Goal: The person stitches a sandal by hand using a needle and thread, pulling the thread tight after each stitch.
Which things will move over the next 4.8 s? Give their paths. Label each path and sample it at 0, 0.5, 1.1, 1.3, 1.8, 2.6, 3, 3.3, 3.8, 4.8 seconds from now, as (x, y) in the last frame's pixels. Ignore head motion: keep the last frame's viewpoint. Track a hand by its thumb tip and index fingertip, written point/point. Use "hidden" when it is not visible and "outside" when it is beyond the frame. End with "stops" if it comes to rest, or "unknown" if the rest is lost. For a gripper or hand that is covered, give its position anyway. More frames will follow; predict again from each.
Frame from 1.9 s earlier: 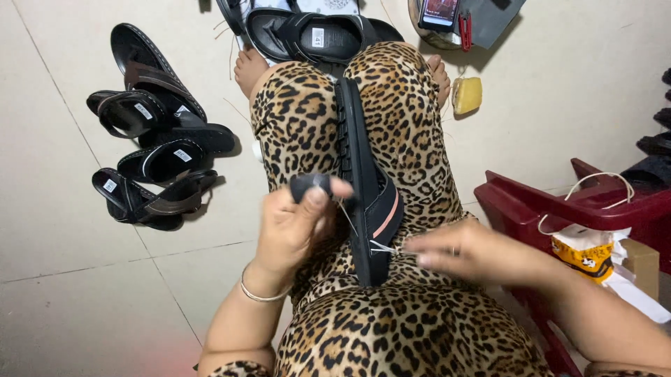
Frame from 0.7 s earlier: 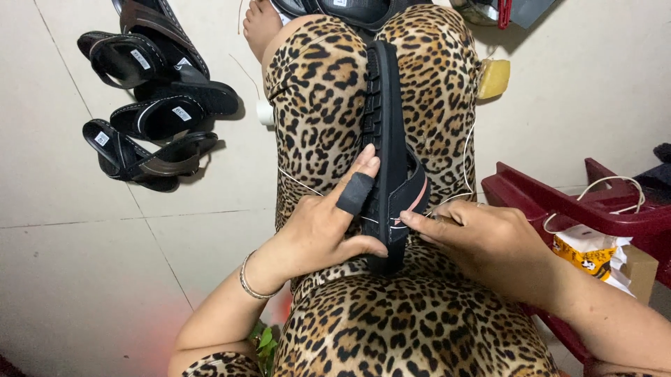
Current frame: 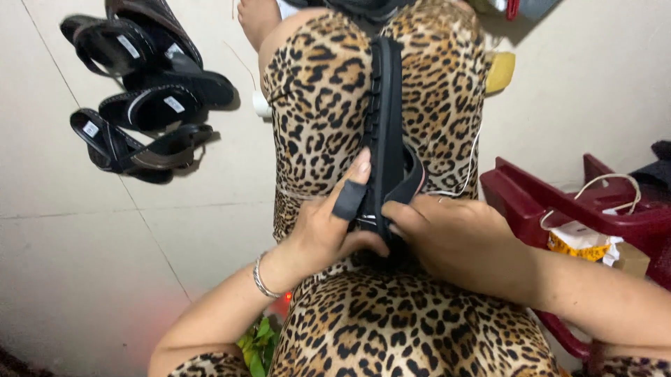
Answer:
black sandal with pink-striped strap: (389, 149) (395, 161) (400, 162) (399, 164) (395, 161) (394, 155) (387, 164) stops
stitching awl with dark handle: (428, 222) (413, 224) hidden hidden hidden (442, 214) (469, 216) (466, 215) (458, 220) (458, 216)
white stitching thread: (367, 221) (375, 222) (371, 226) (380, 233) (367, 219) (386, 224) (313, 204) (267, 188) (343, 210) (360, 216)
white thread spool: (261, 104) (261, 104) (261, 104) (261, 104) (261, 104) (261, 104) (261, 92) (256, 97) (252, 107) (246, 123)
left hand: (389, 249)/(362, 168) (362, 228)/(368, 207) (339, 230)/(342, 223) (335, 262)/(348, 262) (357, 236)/(341, 212) (375, 235)/(379, 208) (204, 165)/(198, 162) (60, 97)/(95, 99) unknown
right hand: (410, 223)/(402, 218) (411, 228)/(405, 209) (412, 225)/(403, 209) (413, 225)/(404, 207) (405, 222)/(400, 205) (449, 238)/(421, 213) (455, 232)/(442, 207) (450, 225)/(435, 219) (432, 232)/(425, 215) (425, 224)/(423, 235)

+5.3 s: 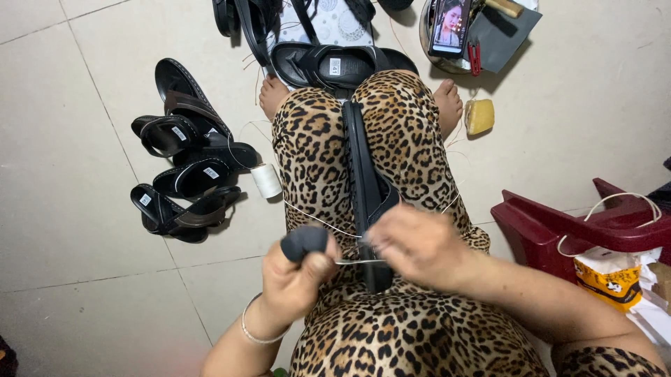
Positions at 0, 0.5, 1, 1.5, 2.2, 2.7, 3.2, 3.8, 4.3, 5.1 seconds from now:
black sandal with pink-striped strap: (365, 193) (365, 193) (365, 193) (365, 193) (376, 181) (372, 183) stops
stitching awl with dark handle: (430, 237) (433, 253) (436, 270) (523, 162) (425, 229) (401, 226) (411, 227) (423, 227) (391, 231) (489, 223)
white stitching thread: (354, 262) (387, 243) (346, 209) (343, 226) (364, 229) (357, 241) (406, 239) (368, 240) (368, 229) (399, 229)
left hand: (326, 258)/(337, 265) (321, 278)/(325, 296) (275, 141)/(296, 132) (205, 163)/(207, 158) (382, 259)/(355, 180) (333, 247)/(339, 238) (351, 236)/(349, 231) (369, 250)/(367, 222) (364, 246)/(351, 215) (364, 234)/(350, 224)
right hand: (374, 238)/(370, 238) (652, 150)/(655, 134) (439, 277)/(433, 274) (506, 152)/(517, 115) (435, 238)/(395, 227) (396, 232)/(388, 210) (511, 219)/(497, 206) (433, 241)/(395, 228) (389, 236)/(386, 217) (482, 243)/(458, 206)

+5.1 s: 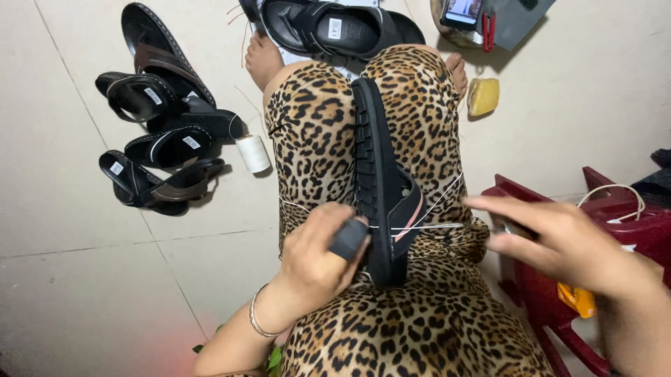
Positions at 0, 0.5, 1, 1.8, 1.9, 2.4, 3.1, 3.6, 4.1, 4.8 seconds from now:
stitching awl with dark handle: (501, 226) (449, 213) hidden hidden hidden hidden (430, 216) (394, 222) (437, 213) (441, 205)
white stitching thread: (407, 228) (350, 219) (364, 226) (403, 225) (400, 230) (346, 200) (366, 219) (368, 224) (384, 220) (352, 213)
left hand: (372, 236)/(357, 225) (401, 245)/(399, 259) (403, 303)/(371, 303) (331, 254)/(348, 259) (340, 212)/(361, 213) (209, 92)/(238, 99) (381, 246)/(365, 167) (368, 241)/(348, 197) (376, 236)/(377, 219) (410, 236)/(397, 252)
right hand: (492, 246)/(470, 205) (428, 214)/(432, 231) (419, 249)/(392, 244) (440, 169)/(434, 147) (461, 216)/(448, 194) (452, 186)/(455, 218) (449, 231)/(405, 218) (396, 227)/(390, 208) (460, 231)/(424, 204) (438, 208)/(424, 215)

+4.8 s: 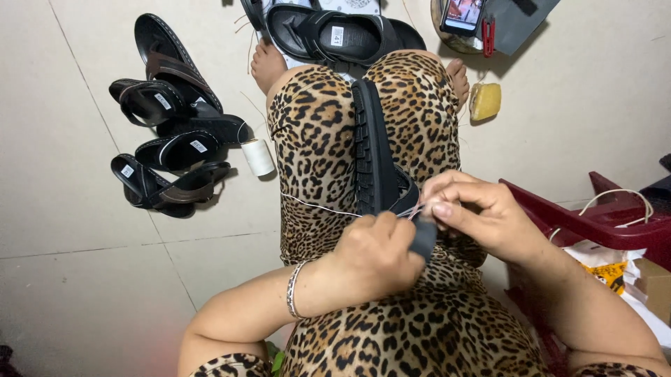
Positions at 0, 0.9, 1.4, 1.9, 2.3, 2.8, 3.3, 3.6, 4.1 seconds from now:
stitching awl with dark handle: (438, 206) (444, 233) (447, 247) (440, 228) (434, 211) (419, 211) (404, 211) stops
white stitching thread: (351, 214) (393, 219) (381, 222) (349, 210) (357, 215) (357, 215) (362, 210) (363, 217) (351, 233)
left hand: (408, 237)/(395, 253) (339, 226)/(312, 232) (329, 157)/(323, 167) (211, 114)/(233, 133) (367, 241)/(343, 171) (384, 246)/(349, 160) (333, 229)/(343, 226) (342, 239)/(329, 242) (330, 259)/(334, 245)

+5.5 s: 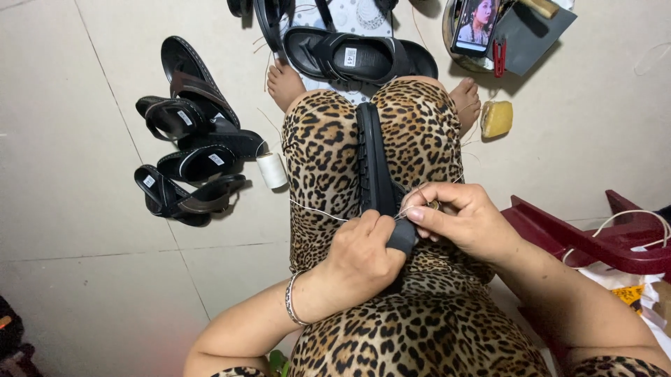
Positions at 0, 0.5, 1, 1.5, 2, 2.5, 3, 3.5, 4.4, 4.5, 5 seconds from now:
stitching awl with dark handle: (436, 206) (435, 205) (414, 242) (438, 242) (461, 242) hidden hidden hidden (525, 225) (473, 218) (441, 244)
white stitching thread: (341, 219) (345, 219) (387, 303) (408, 223) (394, 234) (346, 197) (362, 221) (362, 221) (392, 220) (394, 221) (362, 216)
left hand: (391, 241)/(388, 257) (407, 245)/(398, 255) (349, 321)/(350, 323) (347, 244)/(323, 251) (330, 202)/(356, 200) (238, 98)/(265, 104) (338, 220)/(324, 159) (382, 249)/(354, 166) (329, 222)/(331, 208) (334, 239)/(338, 229) (306, 202)/(294, 178)
right hand: (412, 211)/(408, 215) (411, 212)/(408, 213) (382, 253)/(365, 246) (510, 62)/(518, 63) (449, 252)/(427, 229) (433, 181)/(444, 220) (447, 234)/(420, 209) (410, 225)/(388, 213) (506, 242)/(478, 197) (458, 242)/(438, 219) (423, 254)/(422, 256)

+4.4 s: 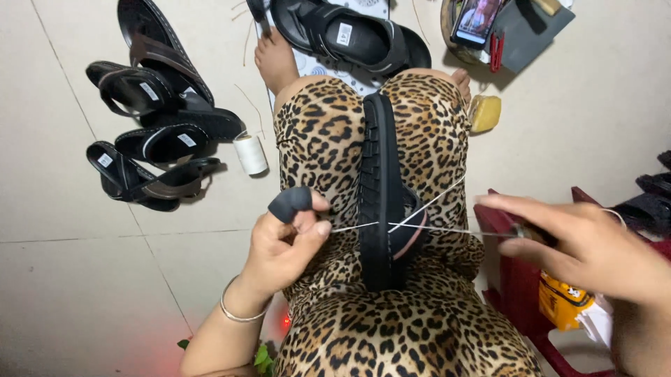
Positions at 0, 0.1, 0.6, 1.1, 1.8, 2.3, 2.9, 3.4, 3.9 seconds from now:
stitching awl with dark handle: (526, 234) (478, 226) (448, 253) (442, 242) (437, 222) hidden hidden hidden (432, 213)
white stitching thread: (396, 225) (399, 228) (365, 221) (373, 225) (403, 227) (412, 203) (400, 225) (362, 214) (392, 220)
left hand: (331, 228)/(334, 213) (337, 248)/(342, 237) (308, 208)/(295, 180) (377, 263)/(365, 256) (361, 241)/(363, 231) (357, 227)/(360, 215) (370, 184)/(383, 175) (219, 105)/(243, 122) (378, 245)/(369, 163)
right hand: (506, 248)/(481, 202) (461, 248)/(441, 224) (430, 264)/(427, 264) (424, 233)/(424, 229) (430, 219)/(424, 222) (475, 153)/(484, 152) (445, 235)/(434, 191) (470, 163)/(479, 186) (438, 226)/(411, 212)

